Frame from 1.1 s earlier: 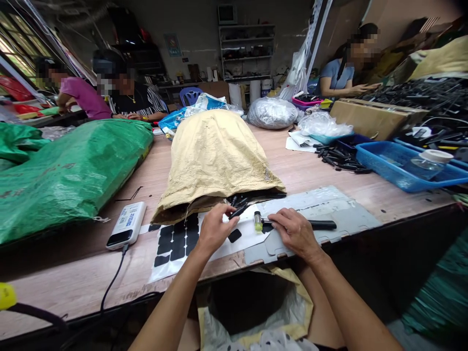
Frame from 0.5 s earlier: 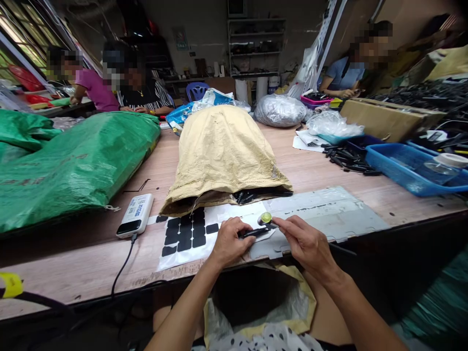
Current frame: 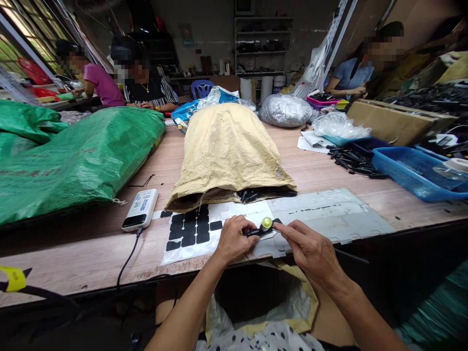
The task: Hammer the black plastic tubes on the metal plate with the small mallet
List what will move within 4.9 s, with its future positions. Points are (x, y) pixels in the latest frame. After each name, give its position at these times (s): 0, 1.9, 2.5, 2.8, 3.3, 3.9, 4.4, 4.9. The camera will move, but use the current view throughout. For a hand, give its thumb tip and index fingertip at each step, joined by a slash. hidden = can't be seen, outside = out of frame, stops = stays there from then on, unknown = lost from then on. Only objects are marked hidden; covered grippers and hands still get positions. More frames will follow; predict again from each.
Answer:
small mallet with yellow tip and black handle: (307, 240) (302, 220) (303, 220) (302, 218) (304, 220) (306, 232) (306, 236) (308, 220)
black plastic tubes: hidden hidden hidden hidden (246, 213) (257, 228) stops
left hand: (256, 237)/(257, 231) (241, 299)/(249, 284) (281, 198)/(281, 195) (283, 196)/(282, 194) (245, 217)/(243, 215) (254, 233)/(254, 229) stops
right hand: (292, 234)/(274, 224) (284, 217)/(278, 211) (284, 217)/(278, 211) (284, 217)/(278, 211) (285, 216)/(280, 211) (289, 224)/(278, 214) (289, 233)/(273, 221) (288, 214)/(280, 207)

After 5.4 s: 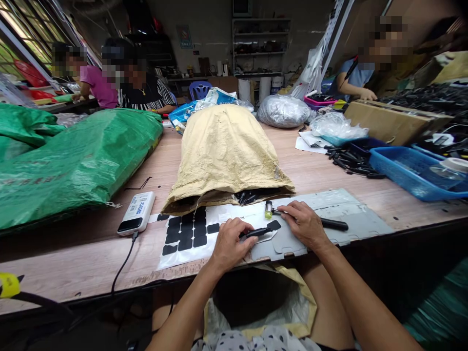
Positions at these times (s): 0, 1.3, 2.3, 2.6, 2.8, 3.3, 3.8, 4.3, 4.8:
small mallet with yellow tip and black handle: (303, 217) (303, 217) (306, 230) (311, 239) (308, 236) (307, 222) (301, 219) stops
black plastic tubes: hidden hidden (255, 231) (255, 231) (256, 231) (255, 233) (255, 232) (278, 296) hidden
left hand: (257, 239)/(256, 235) (253, 197)/(250, 198) (258, 235)/(257, 230) (258, 234)/(258, 229) (258, 234)/(258, 229) (256, 235)/(256, 230) (257, 235)/(257, 230) (276, 305)/(281, 296) (247, 303)/(252, 288)
right hand: (284, 213)/(278, 208) (284, 213)/(279, 209) (294, 224)/(282, 211) (294, 232)/(277, 221) (291, 233)/(273, 220) (287, 216)/(278, 208) (282, 216)/(275, 210) stops

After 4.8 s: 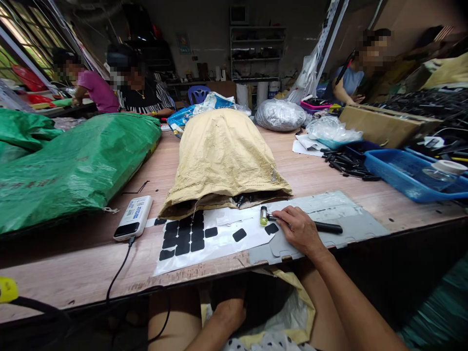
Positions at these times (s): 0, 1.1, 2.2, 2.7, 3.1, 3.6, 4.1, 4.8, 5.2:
small mallet with yellow tip and black handle: (298, 222) (302, 223) (297, 239) (303, 225) stops
black plastic tubes: hidden (247, 230) (252, 233) (252, 233) (252, 234) (252, 234) (270, 261) hidden hidden
left hand: (245, 309)/(251, 293) (247, 234)/(247, 231) (254, 237)/(255, 232) (252, 237)/(253, 232) (250, 238)/(253, 233) (250, 239)/(252, 233) (271, 268)/(273, 263) (272, 306)/(275, 300) (255, 195)/(250, 198)
right hand: (280, 220)/(273, 214) (282, 216)/(275, 210) (281, 234)/(264, 224) (284, 218)/(275, 213) stops

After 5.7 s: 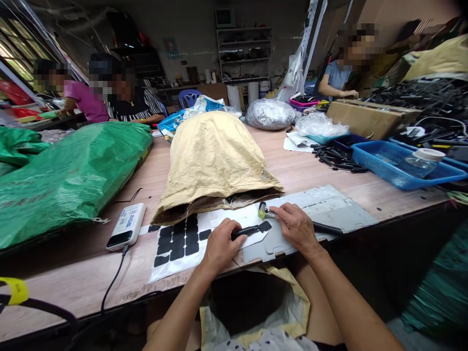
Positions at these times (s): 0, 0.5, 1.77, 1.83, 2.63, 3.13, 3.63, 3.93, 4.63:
small mallet with yellow tip and black handle: (297, 221) (297, 236) (295, 220) stops
left hand: (243, 235)/(242, 233) (247, 239)/(245, 235) (245, 241)/(246, 235) (245, 241)/(245, 235) (250, 319)/(252, 308) (267, 319)/(270, 311) (259, 197)/(257, 195) (257, 195)/(253, 194) (244, 237)/(246, 231)
right hand: (279, 214)/(271, 208) (281, 231)/(268, 220) (278, 215)/(269, 210) stops

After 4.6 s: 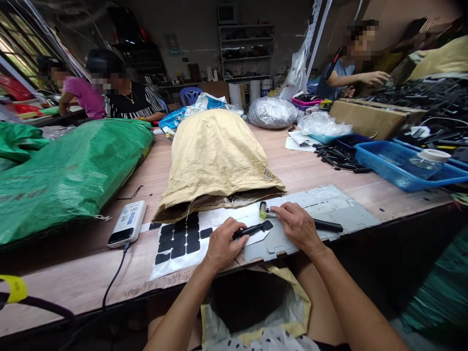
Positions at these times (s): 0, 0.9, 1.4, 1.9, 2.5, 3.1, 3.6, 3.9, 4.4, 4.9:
small mallet with yellow tip and black handle: (298, 219) (288, 243) (297, 220) (297, 219) (298, 220) (298, 220) (297, 218) (297, 218) (301, 225) (296, 240)
left hand: (246, 236)/(248, 230) (245, 238)/(247, 233) (244, 242)/(247, 232) (248, 239)/(248, 235) (241, 310)/(245, 293) (251, 240)/(253, 244) (233, 199)/(229, 200) (243, 226)/(242, 223) (249, 235)/(250, 230) (248, 235)/(250, 231)
right hand: (281, 215)/(271, 208) (271, 234)/(254, 225) (279, 214)/(271, 210) (278, 215)/(272, 209) (278, 215)/(272, 210) (279, 215)/(272, 210) (278, 215)/(272, 210) (279, 215)/(272, 210) (285, 216)/(273, 206) (282, 232)/(265, 222)

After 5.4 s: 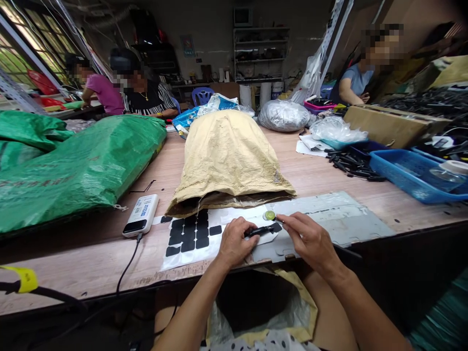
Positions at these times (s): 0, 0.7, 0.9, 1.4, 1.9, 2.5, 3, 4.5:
black plastic tubes: (257, 231) (257, 232) (267, 247) hidden hidden hidden hidden hidden
left hand: (255, 236)/(258, 230) (254, 238)/(257, 232) (266, 253)/(268, 248) (248, 305)/(251, 292) (277, 219)/(277, 218) (276, 194)/(271, 194) (258, 235)/(258, 232) (256, 237)/(257, 231)
right hand: (288, 226)/(276, 217) (293, 220)/(286, 214) (292, 220)/(286, 214) (292, 220)/(286, 214) (292, 220)/(286, 214) (292, 220)/(285, 214) (292, 220)/(286, 213) (292, 216)/(283, 210)

